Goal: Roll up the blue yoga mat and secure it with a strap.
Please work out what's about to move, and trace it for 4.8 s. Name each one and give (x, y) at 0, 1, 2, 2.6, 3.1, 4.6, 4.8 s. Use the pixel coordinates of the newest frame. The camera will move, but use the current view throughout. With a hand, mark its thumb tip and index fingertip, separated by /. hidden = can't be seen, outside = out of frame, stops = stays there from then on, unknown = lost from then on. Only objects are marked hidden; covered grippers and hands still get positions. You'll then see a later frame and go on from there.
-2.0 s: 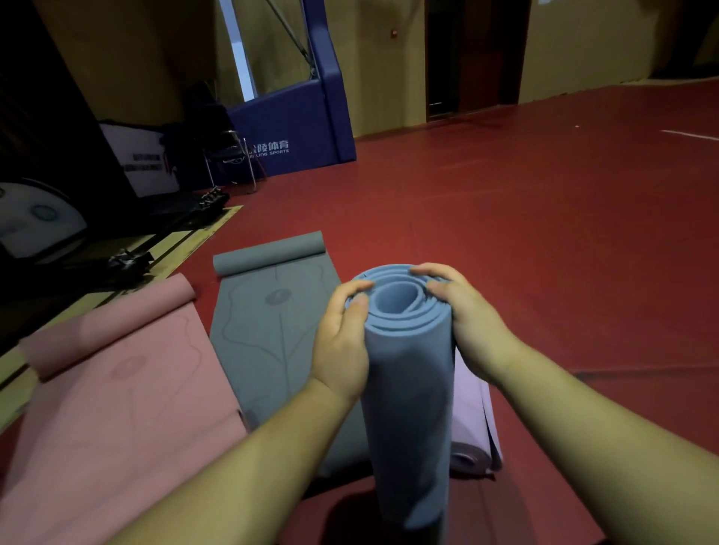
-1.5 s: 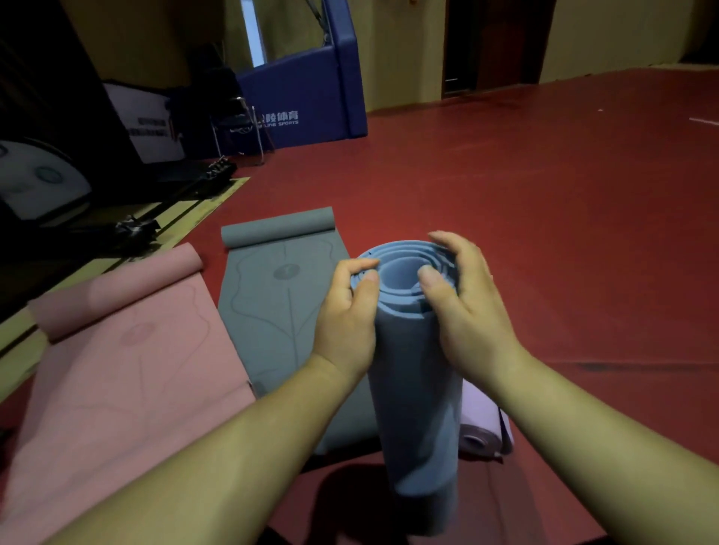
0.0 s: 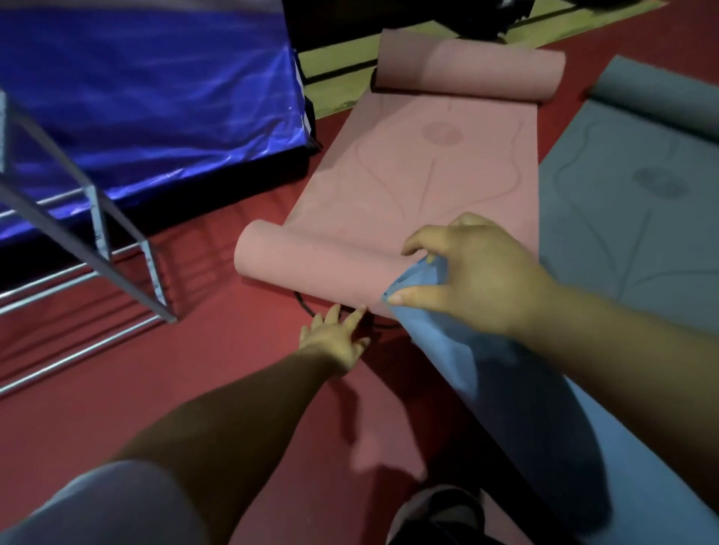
blue yoga mat: (550, 433) (536, 461) hidden hidden hidden hidden hidden
black elastic strap: (304, 306) (332, 319) hidden hidden hidden hidden hidden
left hand: (368, 340)/(361, 301) (334, 363)/(340, 350) unknown
right hand: (391, 295)/(398, 245) (395, 347)/(404, 299) unknown

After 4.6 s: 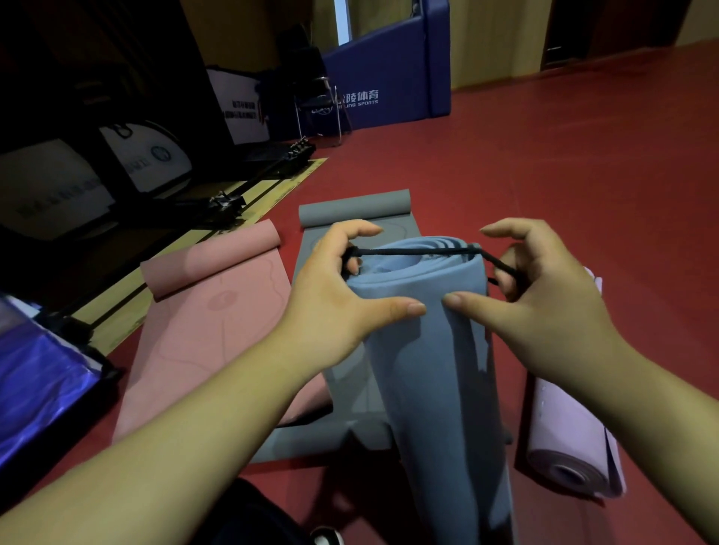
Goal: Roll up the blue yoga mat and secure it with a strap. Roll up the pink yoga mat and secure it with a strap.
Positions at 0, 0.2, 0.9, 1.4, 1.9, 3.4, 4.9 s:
blue yoga mat: (444, 393) (447, 391) (453, 387) (462, 403) (482, 380) (550, 412) hidden
black elastic strap: (421, 251) (425, 256) (440, 305) (456, 375) (483, 373) (541, 355) hidden
pink yoga mat: (219, 331) (219, 331) (219, 331) (219, 331) (219, 331) (219, 331) (229, 376)
left hand: (427, 312)/(384, 228) (426, 307)/(387, 228) (416, 328)/(372, 228) (428, 435)/(399, 314) (477, 417)/(440, 313) (530, 417)/(526, 392) (255, 461)/(247, 454)
right hand: (447, 298)/(483, 235) (452, 298)/(496, 248) (463, 326)/(507, 283) (481, 433)/(506, 323) (500, 410)/(517, 317) (617, 433)/(620, 386) (289, 449)/(292, 420)

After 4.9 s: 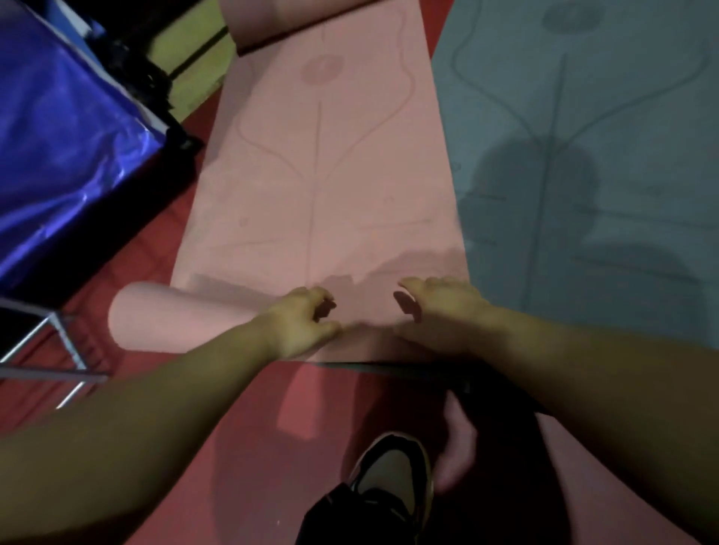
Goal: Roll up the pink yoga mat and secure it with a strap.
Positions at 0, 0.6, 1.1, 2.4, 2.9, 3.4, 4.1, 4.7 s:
pink yoga mat: (320, 185) (318, 221) (344, 263) (345, 275) (344, 277) (345, 273) (346, 260) (344, 250)
left hand: (343, 327)/(332, 306) (382, 412)/(371, 381) (341, 420)/(334, 386) unknown
right hand: (394, 328)/(404, 283) (496, 403)/(489, 342) (453, 391)/(450, 374) (436, 409)/(461, 398) (444, 440)/(434, 412) (440, 444)/(434, 403) (434, 430)/(421, 388) (429, 412)/(420, 371)

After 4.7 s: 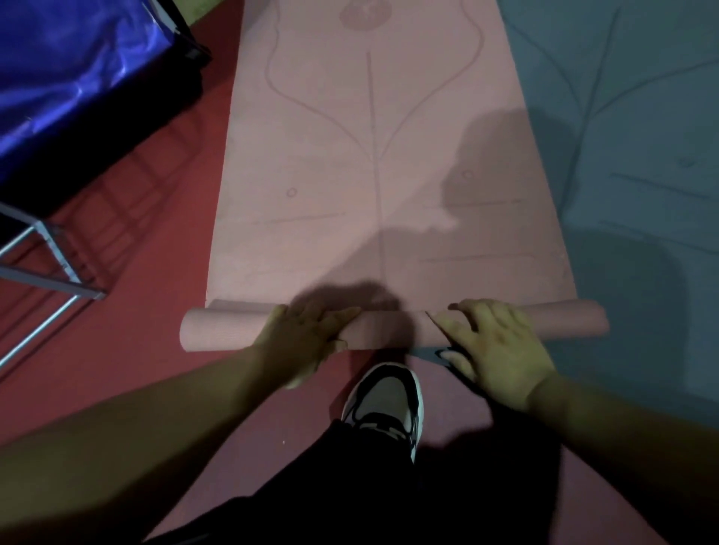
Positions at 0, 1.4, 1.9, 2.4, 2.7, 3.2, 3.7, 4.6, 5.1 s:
pink yoga mat: (380, 180) (380, 163) (387, 196) (386, 198) (386, 196) (385, 191) (382, 186) (383, 179) (381, 166)
left hand: (343, 339)/(355, 303) (340, 313)/(346, 275) (334, 359)/(351, 317) (335, 362)/(357, 331) (344, 381)/(354, 330) (345, 353)/(357, 312) (341, 338)/(356, 301) (341, 319)/(350, 281) (334, 302)/(347, 267)
right hand: (447, 351)/(440, 312) (436, 305)/(423, 270) (448, 354)/(429, 317) (449, 385)/(439, 339) (442, 358)/(429, 326) (440, 360)/(433, 325) (439, 361)/(433, 316) (437, 326)/(439, 295) (437, 323)/(448, 283)

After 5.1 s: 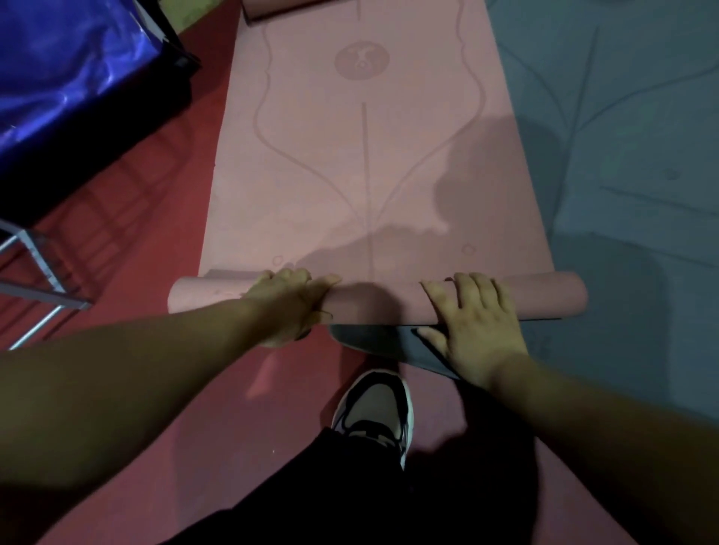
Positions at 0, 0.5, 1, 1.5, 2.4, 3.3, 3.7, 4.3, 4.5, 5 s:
pink yoga mat: (368, 174) (369, 170) (377, 225) (377, 220) (376, 209) (373, 188) (372, 179) (373, 170) (373, 166) (387, 219)
left hand: (323, 310)/(335, 274) (326, 318)/(326, 270) (320, 386)/(338, 335) (336, 383)/(345, 336) (348, 371)/(342, 323) (346, 341)/(342, 294) (344, 323)/(347, 276) (347, 305)/(344, 257) (346, 323)/(341, 264) (340, 363)/(345, 322)
right hand: (425, 329)/(436, 289) (419, 294)/(425, 262) (437, 379)/(427, 334) (432, 399)/(425, 346) (429, 358)/(431, 316) (425, 324)/(425, 285) (424, 322)/(426, 277) (423, 302)/(429, 261) (421, 293)/(424, 249) (436, 371)/(430, 321)

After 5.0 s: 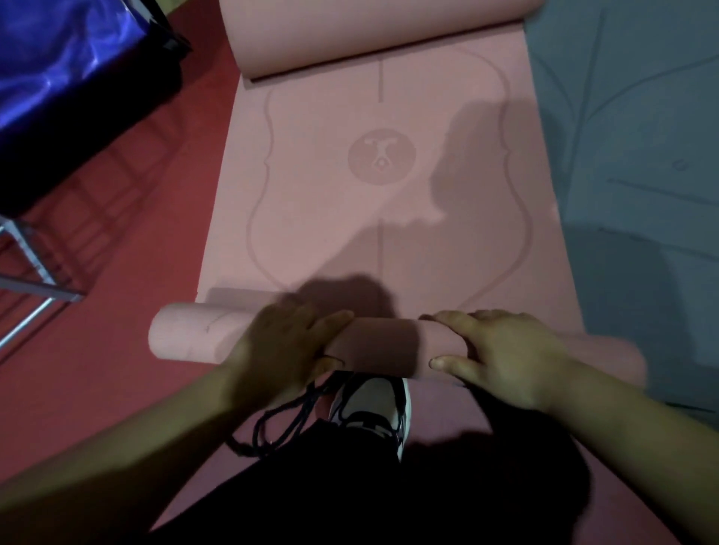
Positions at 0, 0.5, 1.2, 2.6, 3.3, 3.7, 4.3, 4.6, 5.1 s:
pink yoga mat: (384, 208) (390, 239) (392, 224) (389, 191) (388, 180) (386, 170) (388, 164) (389, 157) (405, 216)
left hand: (337, 355)/(342, 314) (349, 400)/(366, 345) (363, 386)/(359, 334) (374, 347)/(363, 296) (368, 324)/(371, 269) (370, 307)/(362, 254) (370, 299)/(360, 228) (358, 313)/(361, 241) (363, 343)/(364, 284)
right hand: (435, 362)/(429, 312) (452, 419)/(447, 354) (442, 390)/(440, 331) (427, 338)/(425, 292) (429, 318)/(431, 272) (430, 323)/(423, 259) (438, 317)/(442, 251) (435, 296)/(440, 231) (443, 370)/(435, 306)

